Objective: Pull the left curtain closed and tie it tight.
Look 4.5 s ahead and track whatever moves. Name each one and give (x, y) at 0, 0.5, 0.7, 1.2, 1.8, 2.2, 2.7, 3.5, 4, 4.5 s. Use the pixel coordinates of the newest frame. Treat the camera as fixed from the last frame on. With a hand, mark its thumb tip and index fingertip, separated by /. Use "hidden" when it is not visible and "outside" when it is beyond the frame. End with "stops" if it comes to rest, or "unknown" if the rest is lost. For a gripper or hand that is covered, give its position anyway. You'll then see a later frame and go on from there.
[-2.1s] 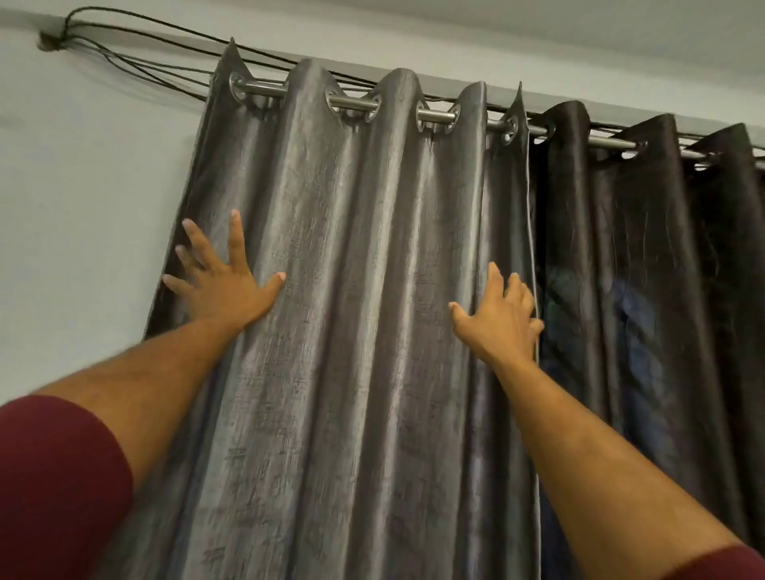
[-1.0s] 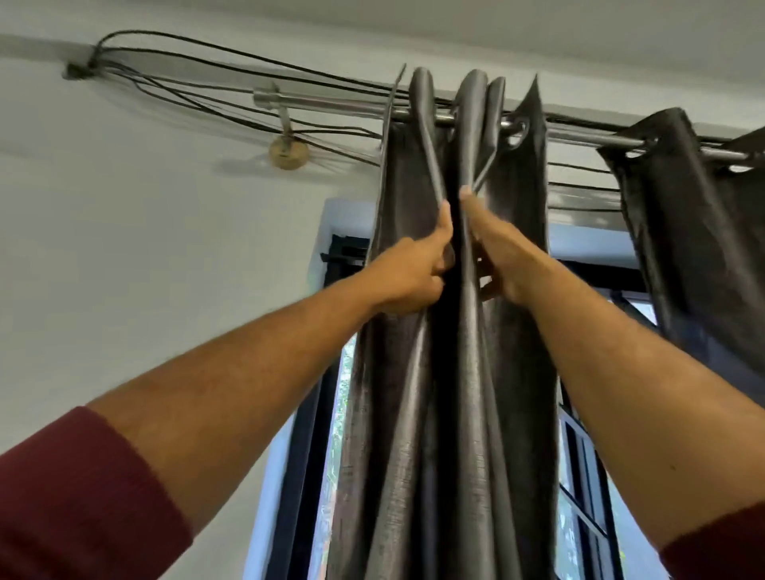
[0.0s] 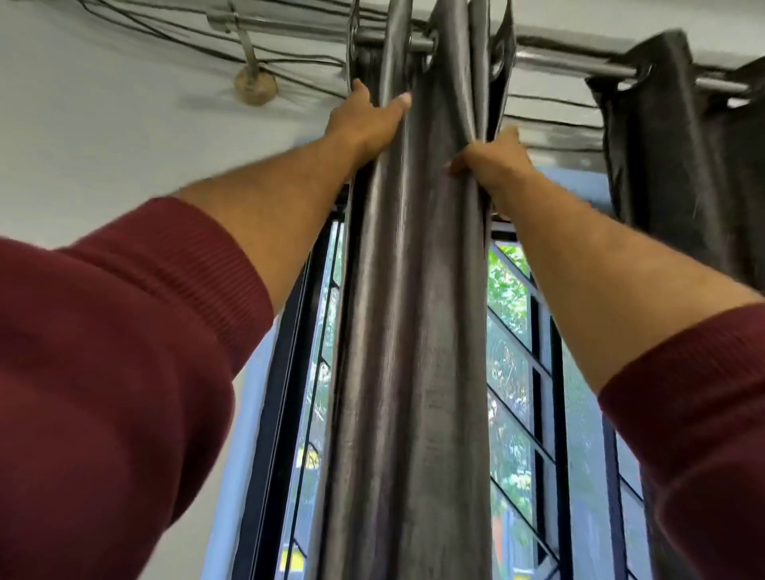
silver-grey curtain: (416, 323) (405, 331) (371, 453) outside outside outside outside outside outside outside
left hand: (398, 105)/(351, 87) (403, 195)/(403, 127) (392, 321)/(362, 226) outside outside outside outside outside outside outside
right hand: (452, 172)/(493, 147) (420, 212)/(407, 167) (397, 345)/(402, 290) outside outside outside outside outside outside outside

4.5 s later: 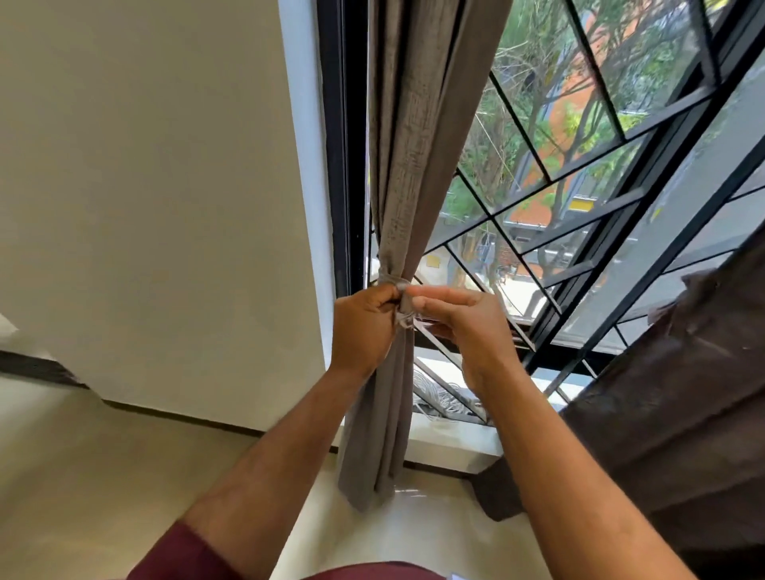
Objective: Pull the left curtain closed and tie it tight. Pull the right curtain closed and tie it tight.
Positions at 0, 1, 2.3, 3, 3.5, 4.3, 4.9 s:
silver-grey curtain: (399, 239) (408, 226) (435, 221) (419, 186) (551, 238) stops
left hand: (407, 297)/(411, 284) (403, 297)/(391, 289) (407, 297)/(424, 299) (366, 219)/(370, 226) outside unknown
right hand: (415, 308)/(409, 293) (426, 300)/(426, 296) (434, 314)/(440, 324) (437, 308)/(443, 331) (577, 126)/(591, 49) unknown

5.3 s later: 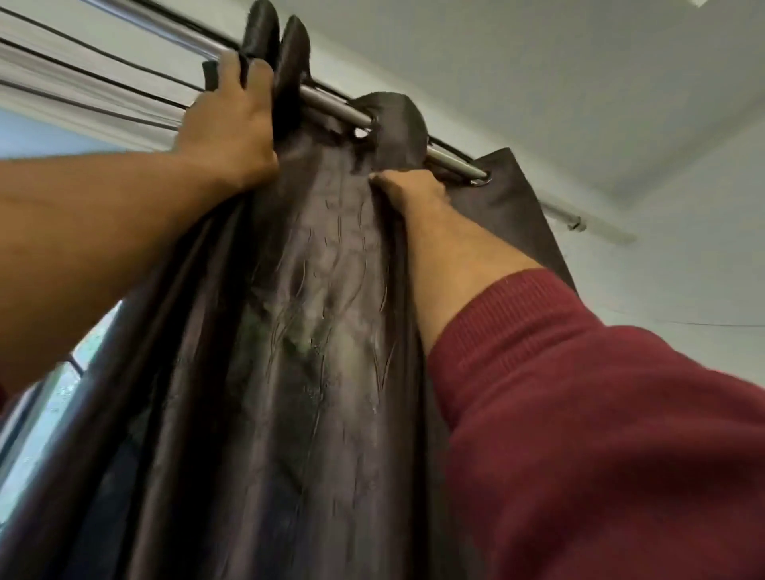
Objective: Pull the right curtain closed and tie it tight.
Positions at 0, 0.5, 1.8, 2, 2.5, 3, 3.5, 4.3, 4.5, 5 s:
dark brown curtain: (311, 347) (270, 442) outside outside outside outside outside outside outside outside
left hand: (269, 148)/(263, 81) (309, 189)/(274, 144) unknown
right hand: (371, 176)/(402, 188) (337, 167)/(375, 134) unknown

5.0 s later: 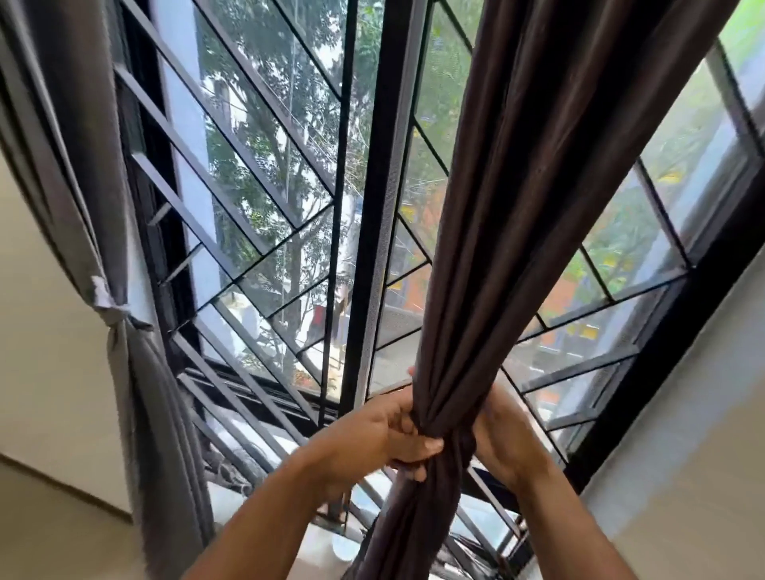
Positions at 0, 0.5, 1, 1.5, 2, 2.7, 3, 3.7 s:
dark brown curtain: (490, 287) (463, 275) (478, 289) (546, 279) (570, 254) (547, 277) (535, 279) (530, 290)
left hand: (442, 444)/(453, 425) (416, 425)/(423, 417) (424, 423)/(416, 382) (412, 440)/(414, 473) (405, 442)/(410, 440) (399, 424)/(388, 405) (385, 419)/(387, 391) (383, 432)/(394, 425)
right hand: (455, 367)/(415, 374) (422, 425)/(420, 423) (423, 483)/(430, 473) (408, 430)/(397, 421) (401, 414)/(378, 415) (388, 393)/(371, 389) (383, 373)/(374, 336) (383, 426)/(368, 403)

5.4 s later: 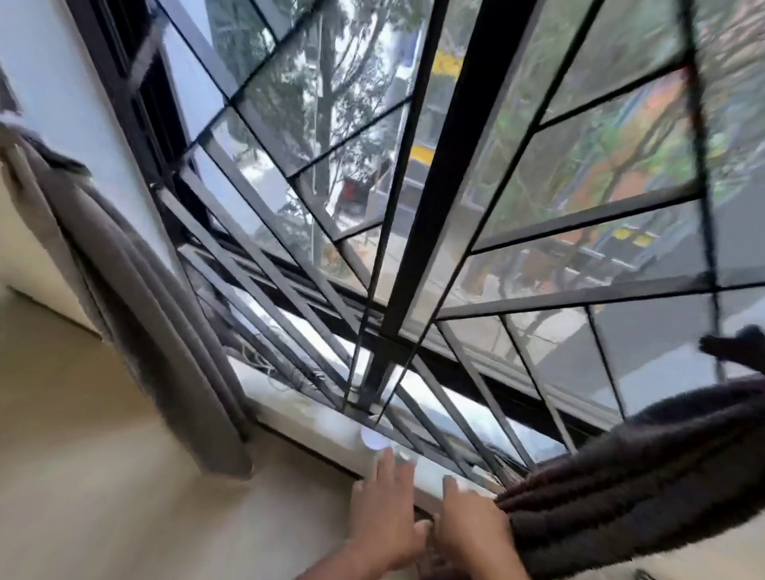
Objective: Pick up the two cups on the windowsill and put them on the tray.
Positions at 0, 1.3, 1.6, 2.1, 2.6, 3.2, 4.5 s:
large white cup: (377, 439) (377, 448) (344, 479) (72, 448) hidden hidden outside
small cream cup: (406, 454) (404, 457) (376, 489) (165, 426) hidden hidden outside
left hand: (431, 514)/(413, 449) (370, 464)/(369, 455) (337, 510)/(335, 503) (41, 543)/(19, 537) unknown
right hand: (437, 514)/(447, 481) (406, 485)/(397, 479) (381, 516)/(379, 511) (159, 512)/(173, 503) unknown

